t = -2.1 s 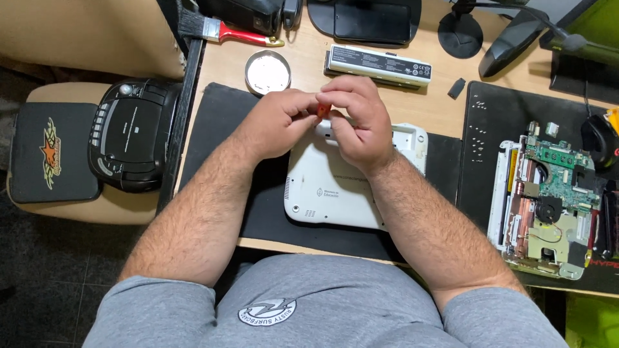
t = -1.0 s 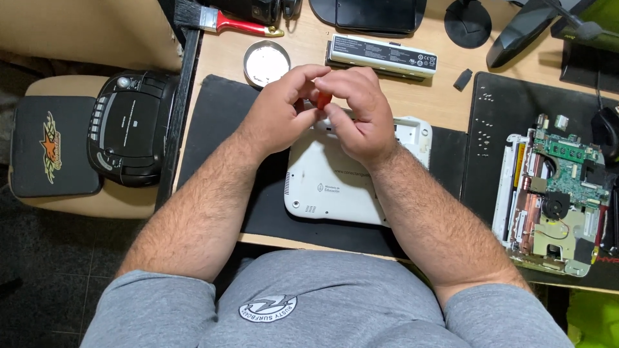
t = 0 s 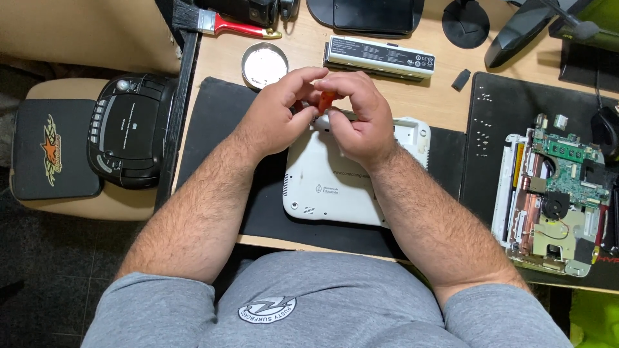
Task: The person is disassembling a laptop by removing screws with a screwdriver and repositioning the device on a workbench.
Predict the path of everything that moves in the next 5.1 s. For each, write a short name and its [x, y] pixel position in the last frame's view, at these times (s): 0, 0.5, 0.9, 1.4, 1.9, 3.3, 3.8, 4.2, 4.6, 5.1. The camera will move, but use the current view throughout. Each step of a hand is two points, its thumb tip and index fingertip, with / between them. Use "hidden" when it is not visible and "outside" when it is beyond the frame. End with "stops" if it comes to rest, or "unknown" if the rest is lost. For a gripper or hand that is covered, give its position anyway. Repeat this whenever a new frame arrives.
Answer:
orange-red screwdriver: [325, 101] [327, 100] [326, 102] [315, 109] [323, 109] [330, 99] stops
left hand: [313, 108]/[327, 70] [312, 112]/[326, 64] [322, 117]/[325, 68] [307, 112]/[326, 67] [313, 109]/[339, 77] [300, 103]/[314, 95] [302, 104]/[313, 98] [303, 105]/[314, 101] [304, 106]/[315, 101] [311, 111]/[327, 81]

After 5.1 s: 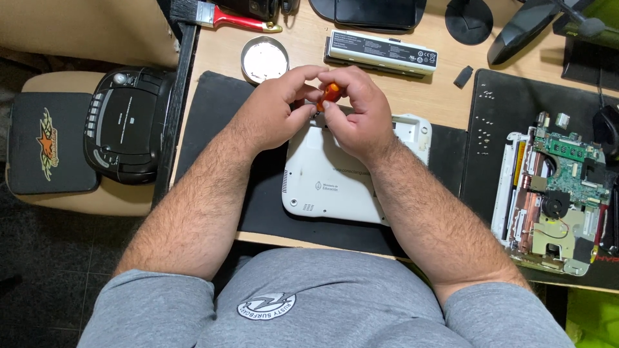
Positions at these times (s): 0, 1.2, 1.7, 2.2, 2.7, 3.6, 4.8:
orange-red screwdriver: [328, 97] [329, 97] [327, 97] [329, 96] [330, 95] [329, 96] [347, 87]
left hand: [312, 107]/[328, 77] [316, 106]/[332, 75] [320, 107]/[332, 72] [319, 108]/[332, 68] [321, 113]/[332, 71] [295, 88]/[310, 64] [289, 89]/[301, 66]
right hand: [324, 99]/[319, 77] [329, 96]/[319, 75] [326, 100]/[321, 76] [327, 100]/[322, 74] [329, 99]/[321, 73] [326, 98]/[327, 74] [343, 88]/[353, 64]

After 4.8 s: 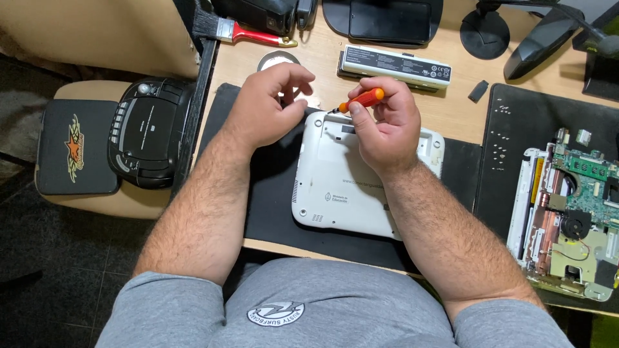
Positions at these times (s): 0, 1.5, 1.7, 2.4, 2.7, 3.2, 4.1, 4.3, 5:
orange-red screwdriver: [358, 102] [418, 124] [428, 123] [425, 123] [425, 123] [421, 126] [425, 121] [419, 128] [421, 126]
left hand: [301, 102]/[314, 81] [331, 117]/[337, 105] [334, 124]/[341, 112] [335, 133]/[341, 121] [337, 134]/[341, 121] [336, 135]/[339, 120] [337, 132]/[340, 119] [346, 135]/[350, 117] [363, 133]/[360, 124]
right hand: [354, 103]/[364, 79] [406, 122]/[425, 102] [419, 119]/[439, 105] [413, 119]/[426, 107] [414, 119]/[425, 105] [423, 120]/[421, 111] [430, 116]/[427, 108] [415, 122]/[420, 118] [419, 122]/[423, 110]

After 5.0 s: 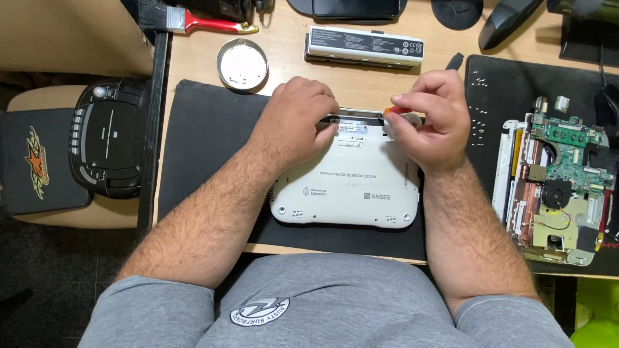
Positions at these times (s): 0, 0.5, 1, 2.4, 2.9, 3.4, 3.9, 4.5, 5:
orange-red screwdriver: [395, 111] [397, 106] [400, 108] [399, 132] [393, 127] [396, 126] [380, 132] [372, 135] [365, 136]
white laptop: [345, 169] [346, 169] [345, 168] [348, 189] stops
round metal screw dish: [242, 65] [242, 65] [242, 65] [242, 65] [244, 63] [271, 78] [287, 91] stops
left hand: [337, 122]/[333, 113] [336, 123]/[333, 114] [330, 117]/[337, 118] [356, 141]/[352, 138] [246, 69]/[242, 58] [265, 100]/[268, 104] [296, 122]/[303, 105] [337, 139]/[347, 125] [282, 120]/[270, 69]
right hand: [393, 106]/[396, 94] [394, 101]/[396, 88] [392, 107]/[394, 84] [398, 129]/[411, 113] [392, 124]/[405, 112] [397, 122]/[407, 109] [371, 138]/[385, 120] [359, 135]/[368, 126] [373, 147]/[366, 127]

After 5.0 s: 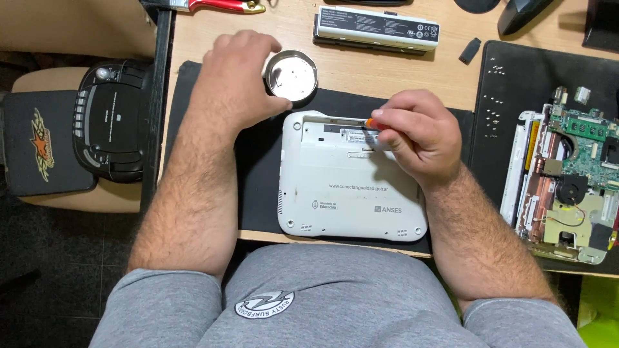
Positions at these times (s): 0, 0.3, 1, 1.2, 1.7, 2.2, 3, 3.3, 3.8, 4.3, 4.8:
left hand: [288, 106]/[277, 52] [293, 102]/[282, 47] [377, 129]/[390, 118] [388, 138]/[382, 117] [370, 132]/[399, 87] [375, 132]/[372, 122] [369, 130]/[373, 125] [373, 133]/[365, 124] [371, 131]/[364, 121] [370, 133]/[367, 119] [369, 132]/[364, 114]
right hand: [383, 135]/[376, 114] [375, 124]/[390, 117] [389, 125]/[374, 120] [369, 135]/[377, 114] [387, 125]/[372, 120] [372, 129]/[376, 113] [377, 132]/[370, 119] [371, 130]/[375, 123] [375, 127]/[375, 126] [373, 125]/[380, 118] [370, 126]/[376, 107]

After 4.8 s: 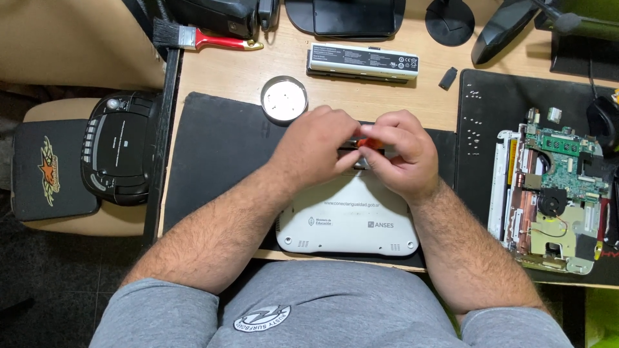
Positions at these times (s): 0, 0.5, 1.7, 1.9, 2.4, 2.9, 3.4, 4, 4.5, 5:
orange-red screwdriver: [368, 143] [380, 138] [354, 142] [341, 144] [338, 143] [330, 141] [330, 137] [334, 139] [330, 140] [330, 145]
left hand: [359, 152]/[354, 135] [338, 145]/[344, 128] [297, 123]/[296, 112] [303, 142]/[308, 135] [302, 144]/[309, 139] [310, 150]/[312, 140] [324, 145]/[327, 132] [323, 137]/[323, 130] [321, 140]/[322, 134] [331, 143]/[336, 143]
right hand: [359, 146]/[363, 129] [389, 139]/[391, 121] [363, 149]/[365, 136] [347, 154]/[347, 140] [346, 153]/[344, 139] [337, 143]/[330, 127] [328, 138]/[325, 128] [327, 140]/[327, 130] [326, 142]/[324, 133] [333, 143]/[327, 138]

